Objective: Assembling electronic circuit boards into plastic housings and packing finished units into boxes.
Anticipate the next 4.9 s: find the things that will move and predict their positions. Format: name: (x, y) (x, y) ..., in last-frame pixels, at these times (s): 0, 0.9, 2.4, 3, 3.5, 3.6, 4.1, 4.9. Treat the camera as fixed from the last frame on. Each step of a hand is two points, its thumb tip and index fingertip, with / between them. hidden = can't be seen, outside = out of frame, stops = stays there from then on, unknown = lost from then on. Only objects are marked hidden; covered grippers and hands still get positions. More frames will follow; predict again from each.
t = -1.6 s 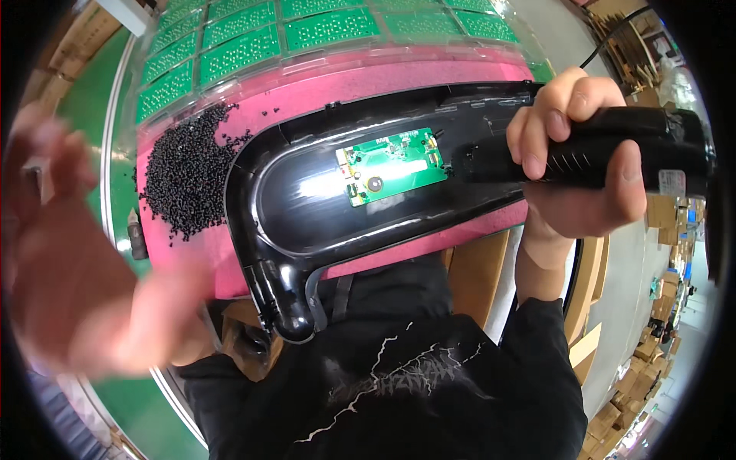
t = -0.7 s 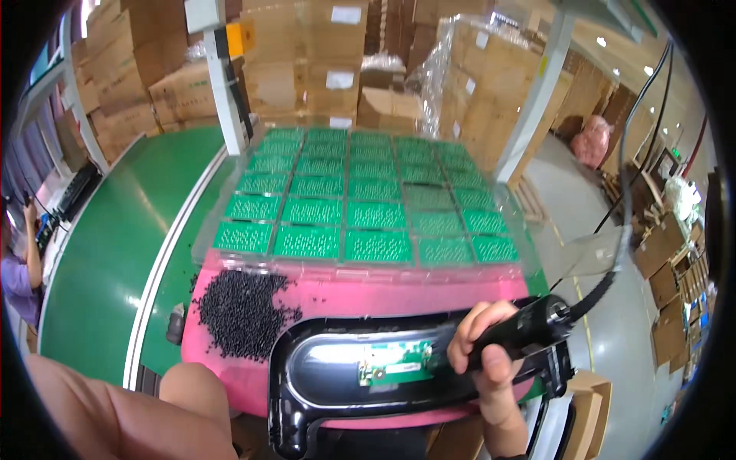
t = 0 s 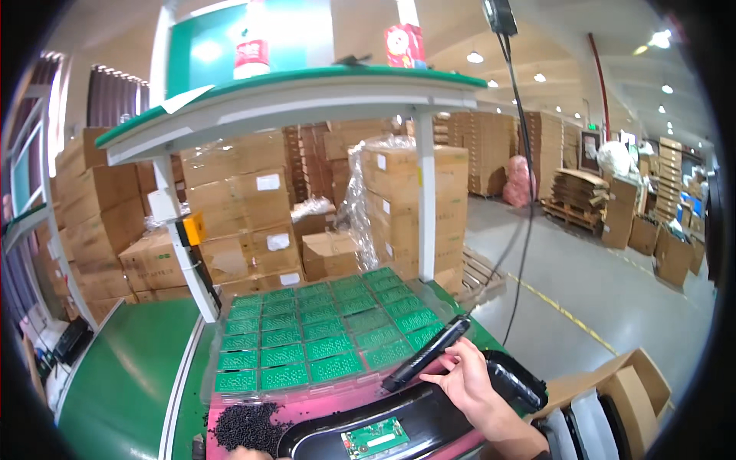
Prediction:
black plastic housing with circuit board: (408, 428) (368, 442) hidden hidden hidden hidden hidden hidden
black plastic housing: hidden hidden hidden outside (570, 455) (565, 452) (567, 457) (656, 329)

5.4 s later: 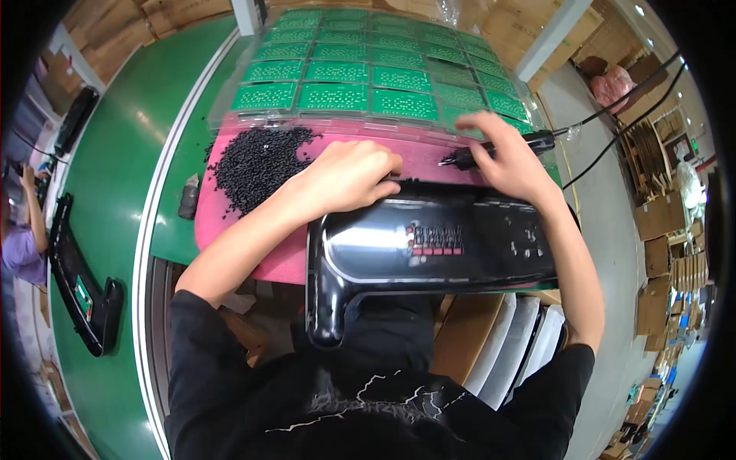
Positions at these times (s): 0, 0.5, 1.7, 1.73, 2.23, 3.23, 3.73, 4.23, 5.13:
black electric screwdriver: (497, 151) (497, 151) (497, 151) (497, 151) (497, 151) (497, 151) (497, 151) (497, 151) (450, 136)
black plastic housing: (437, 239) (391, 231) stops
green circuit board: (404, 105) (407, 106) (410, 240) (407, 245) (402, 238) (390, 218) (384, 216) (366, 208) (366, 208)
left hand: (392, 187)/(391, 169) (382, 150)/(374, 120) (365, 244)/(396, 198) (364, 248)/(396, 203) (354, 244)/(386, 202) (349, 235)/(370, 191) (344, 232)/(362, 189) (342, 159)/(338, 146) (339, 169)/(338, 162)
right hand: (476, 149)/(464, 127) (423, 84)/(420, 78) (452, 237)/(457, 211) (448, 243)/(454, 222) (445, 248)/(450, 219) (433, 239)/(434, 200) (427, 238)/(426, 198) (505, 175)/(513, 150) (508, 87)/(481, 90)

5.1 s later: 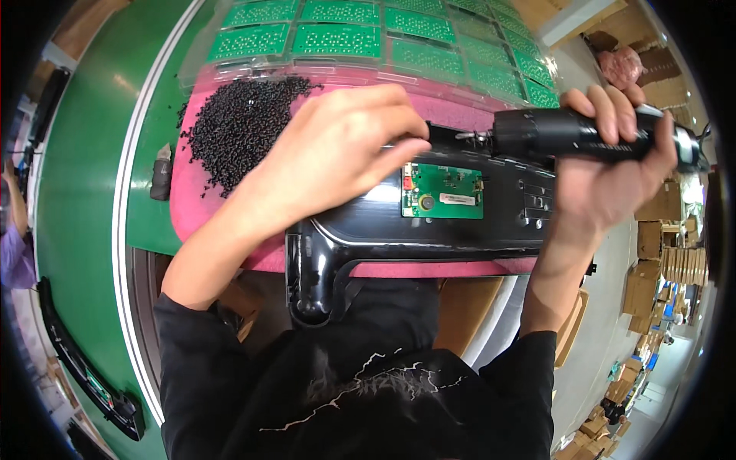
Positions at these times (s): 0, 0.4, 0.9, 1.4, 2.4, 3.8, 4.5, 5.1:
black electric screwdriver: (581, 135) (558, 158) (544, 159) (535, 164) (561, 170) (527, 204) (496, 133) (536, 210)
left hand: (410, 139)/(408, 128) (412, 156)/(414, 143) (395, 163)/(398, 145) (406, 183)/(412, 152) (396, 202)/(399, 188) (399, 160)/(405, 156) (380, 108)/(366, 106) (380, 114)/(380, 104)
right hand: (666, 121)/(643, 107) (674, 169)/(647, 134) (644, 142)/(619, 115) (638, 156)/(613, 122) (581, 151)/(560, 129) (638, 268)/(623, 194) (512, 111)/(467, 93) (646, 286)/(633, 195)

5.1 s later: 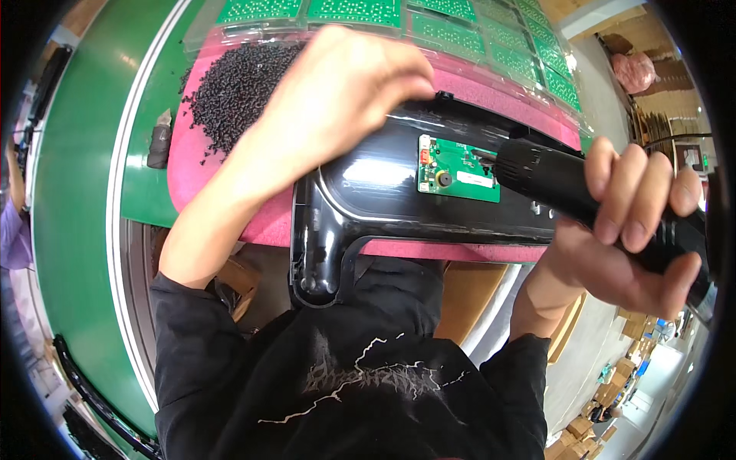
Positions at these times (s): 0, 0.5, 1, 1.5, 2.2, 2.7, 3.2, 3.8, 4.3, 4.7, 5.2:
black electric screwdriver: (592, 201) (576, 213) (573, 208) (578, 211) (557, 188) (558, 194) (585, 208) (598, 213) (594, 194) (596, 182) (562, 115)
black plastic housing: (454, 178) (454, 178) (454, 178) (454, 178) (454, 178) (454, 178) (454, 178) (454, 178) (454, 178) (454, 178) (480, 210)
green circuit board: (459, 168) (459, 168) (459, 168) (459, 168) (459, 168) (459, 168) (459, 168) (459, 168) (459, 168) (459, 168) (483, 206)
left hand: (418, 86)/(418, 76) (449, 168)/(454, 156) (443, 157)/(443, 145) (450, 170)/(450, 155) outside (421, 104)/(452, 70) (444, 164)/(485, 135) (449, 225)/(474, 66) (305, 4)/outside (234, 65)/(244, 112) (369, 320)/(399, 288)
right hand: (687, 286)/(681, 196) (670, 316)/(673, 216) (674, 293)/(672, 215) (675, 308)/(679, 235) (614, 214)/(574, 144) (620, 247)/(577, 154) (685, 330)/(695, 247) (672, 266)/(660, 195) (634, 193)/(611, 156) (637, 172)/(602, 139) (654, 192)/(648, 154)

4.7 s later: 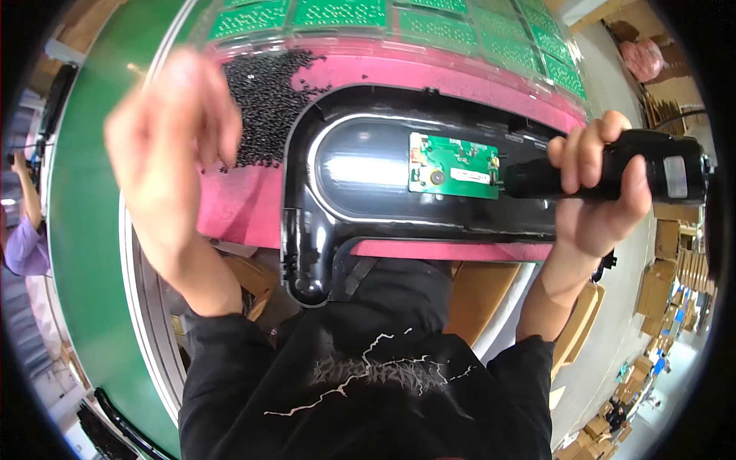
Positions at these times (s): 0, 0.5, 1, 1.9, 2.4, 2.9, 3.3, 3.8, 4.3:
black electric screwdriver: (604, 170) (559, 101) stops
black plastic housing: (449, 172) (481, 206) (109, 51) (47, 250) stops
black plastic housing: hidden hidden hidden hidden (560, 309) (566, 233) (497, 195) (570, 216) (479, 186)
green circuit board: (454, 166) (483, 201) hidden hidden hidden (48, 256) stops
left hand: (214, 75)/(231, 117) (365, 319)/(401, 287) (73, 263)/(91, 215) (108, 118)/(125, 97) (153, 137)/(141, 88) unknown
right hand: (648, 156)/(607, 122) (669, 180)/(661, 140) (631, 264)/(648, 260) (509, 307)/(500, 309) (550, 322)/(549, 339) (568, 276)/(581, 282) (494, 263)/(508, 248) (546, 311)/(575, 306) unknown

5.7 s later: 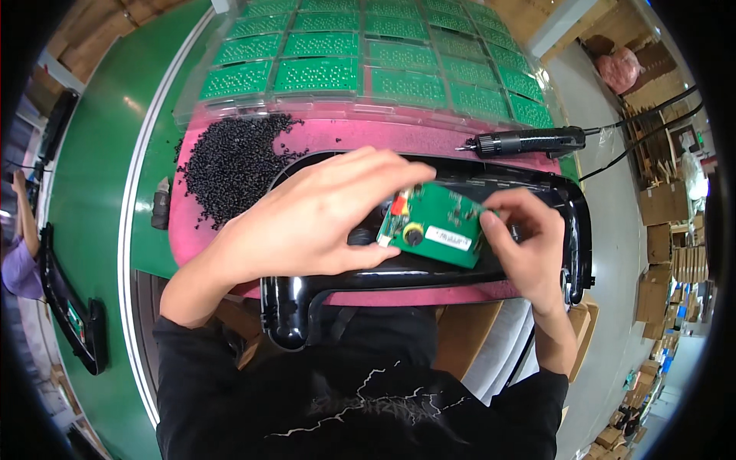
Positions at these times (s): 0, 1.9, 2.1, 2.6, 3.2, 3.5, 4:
black electric screwdriver: (527, 143) (527, 143) (525, 128) (476, 108) (391, 131) (378, 125) (444, 129)
green circuit board: (435, 224) (375, 205) stops
left hand: (385, 248)/(427, 172) (273, 130)/(273, 122) (273, 141)/(273, 131) (332, 148)/(334, 137) (342, 184)/(339, 161) (340, 174)/(341, 156) (354, 193)/(360, 186)
right hand: (486, 219)/(486, 201) (576, 148)/(583, 126) (571, 114)/(575, 107) (596, 90)/(562, 64) (482, 108)/(482, 72) (515, 130)/(478, 59) (529, 123)/(491, 109)

